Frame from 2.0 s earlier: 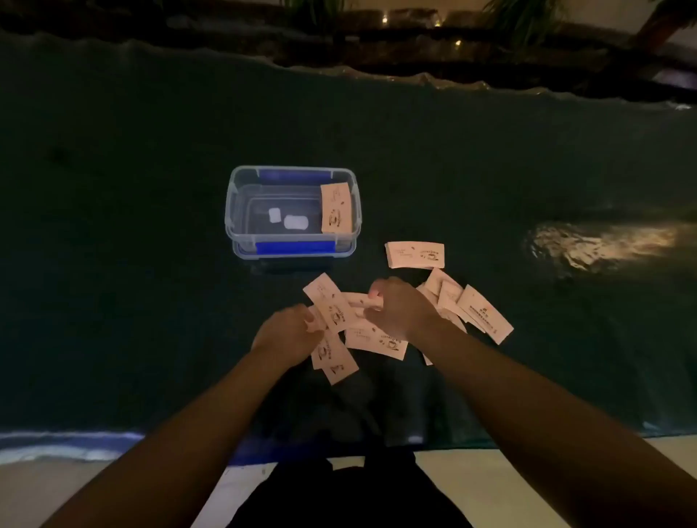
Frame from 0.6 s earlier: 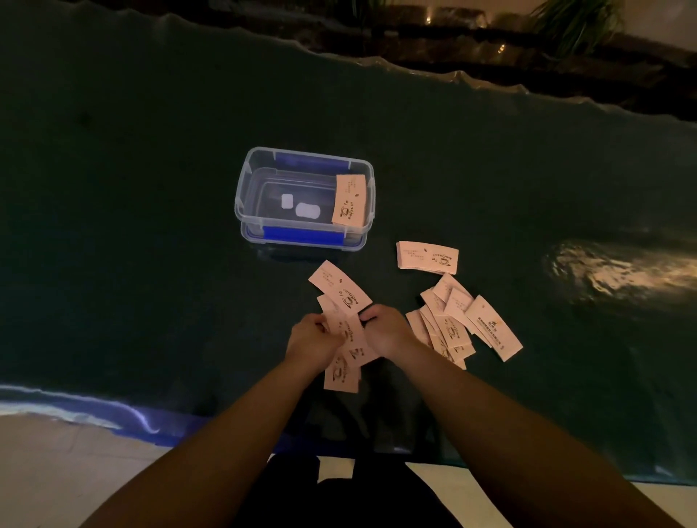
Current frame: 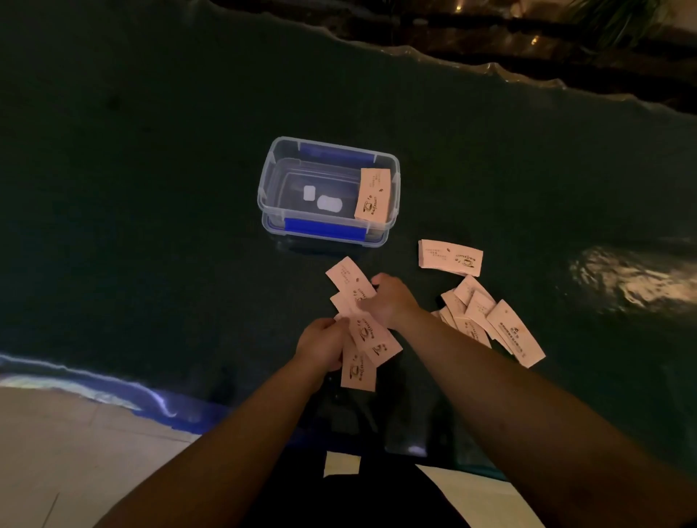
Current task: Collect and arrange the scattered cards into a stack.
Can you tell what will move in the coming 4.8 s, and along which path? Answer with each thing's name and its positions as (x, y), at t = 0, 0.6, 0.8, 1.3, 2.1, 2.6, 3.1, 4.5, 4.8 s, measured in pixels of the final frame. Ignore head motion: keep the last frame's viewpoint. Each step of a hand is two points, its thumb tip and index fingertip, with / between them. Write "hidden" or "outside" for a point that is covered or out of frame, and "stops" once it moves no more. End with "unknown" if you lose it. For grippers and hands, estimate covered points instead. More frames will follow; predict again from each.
bunch of pink cards: (360, 326) (361, 336) (362, 337) (362, 339) (370, 333) (389, 320) (400, 325) (443, 328) (442, 327)
bunch of pink cards: (485, 319) (485, 319) (485, 319) (485, 319) (485, 319) (485, 319) (471, 325) hidden hidden
left hand: (342, 321)/(341, 324) (370, 336)/(343, 302) (375, 402)/(358, 315) (360, 376)/(356, 322) (373, 332)/(350, 310) (388, 315)/(380, 304) (400, 320)/(393, 309) (445, 324)/(415, 317) (435, 329)/(425, 320)
right hand: (358, 302)/(369, 283) (370, 311)/(379, 296) (358, 302)/(357, 265) (362, 316)/(353, 289) (378, 331)/(385, 310) (439, 314)/(437, 299) (496, 322)/(515, 315) (448, 321)/(452, 324) (443, 326)/(453, 326)

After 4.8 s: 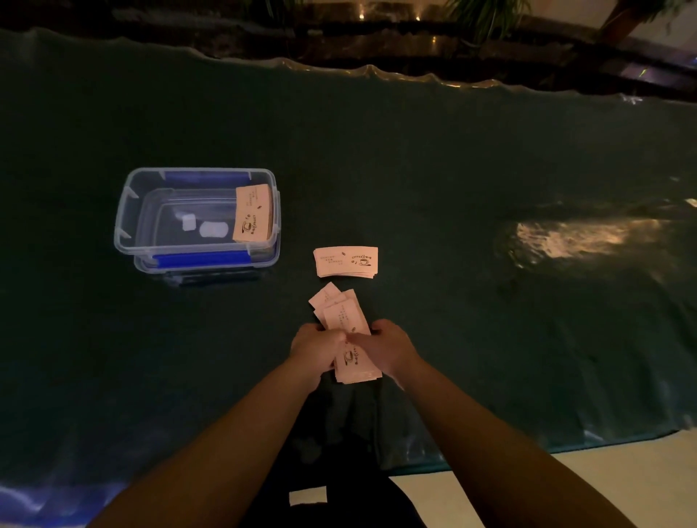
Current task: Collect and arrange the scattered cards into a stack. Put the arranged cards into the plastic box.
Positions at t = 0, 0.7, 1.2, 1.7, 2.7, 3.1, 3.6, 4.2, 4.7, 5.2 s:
bunch of pink cards: (348, 334) (330, 330) (325, 329) (345, 305) (354, 258) (352, 259) (353, 269) (348, 278) stops
left hand: (340, 339)/(333, 331) (311, 342)/(283, 293) (304, 352)/(312, 310) (323, 311)/(324, 280) (339, 245)/(318, 256) (343, 251)/(321, 255) (339, 280)/(323, 254) (329, 303)/(311, 251) (344, 299)/(320, 251) (336, 302)/(330, 264)
right hand: (347, 335)/(362, 331) (329, 354)/(336, 330) (343, 352)/(345, 314) (362, 321)/(368, 296) (367, 252)/(372, 254) (363, 253)/(368, 253) (364, 277)/(372, 257) (357, 307)/(378, 257) (354, 308)/(378, 254) (360, 304)/(379, 256)

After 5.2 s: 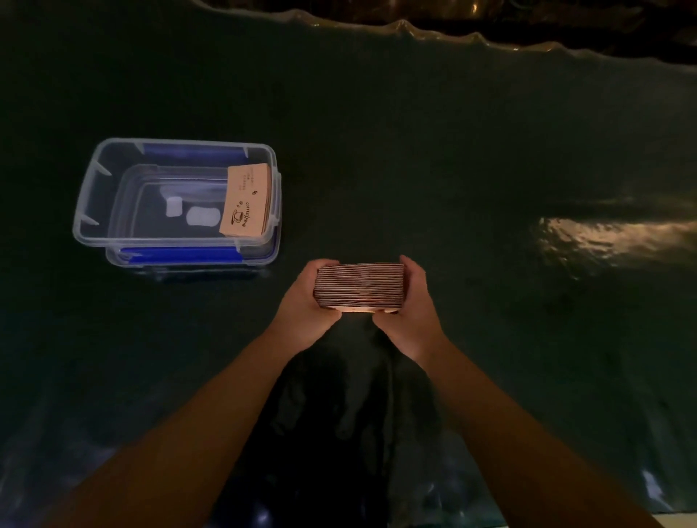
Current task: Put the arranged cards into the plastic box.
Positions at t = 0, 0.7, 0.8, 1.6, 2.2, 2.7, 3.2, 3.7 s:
bunch of pink cards: (359, 286) (336, 293) (336, 291) (238, 250) (159, 169) (201, 194) (208, 198) (214, 202)
stack of pink cards: (245, 200) (245, 200) (245, 200) (245, 200) (245, 200) (245, 200) (255, 183) (258, 198)
left hand: (343, 314)/(338, 266) (342, 332)/(341, 262) (341, 327)/(342, 265) (229, 286)/(219, 227) (158, 162)/(169, 165) (204, 189)/(211, 191) (206, 191)/(212, 195) (207, 192)/(214, 197)
right hand: (372, 317)/(399, 259) (315, 328)/(330, 280) (315, 328)/(329, 280) (231, 300)/(246, 232) (157, 177)/(157, 169) (192, 212)/(205, 201) (207, 208)/(218, 195) (252, 217)/(256, 203)

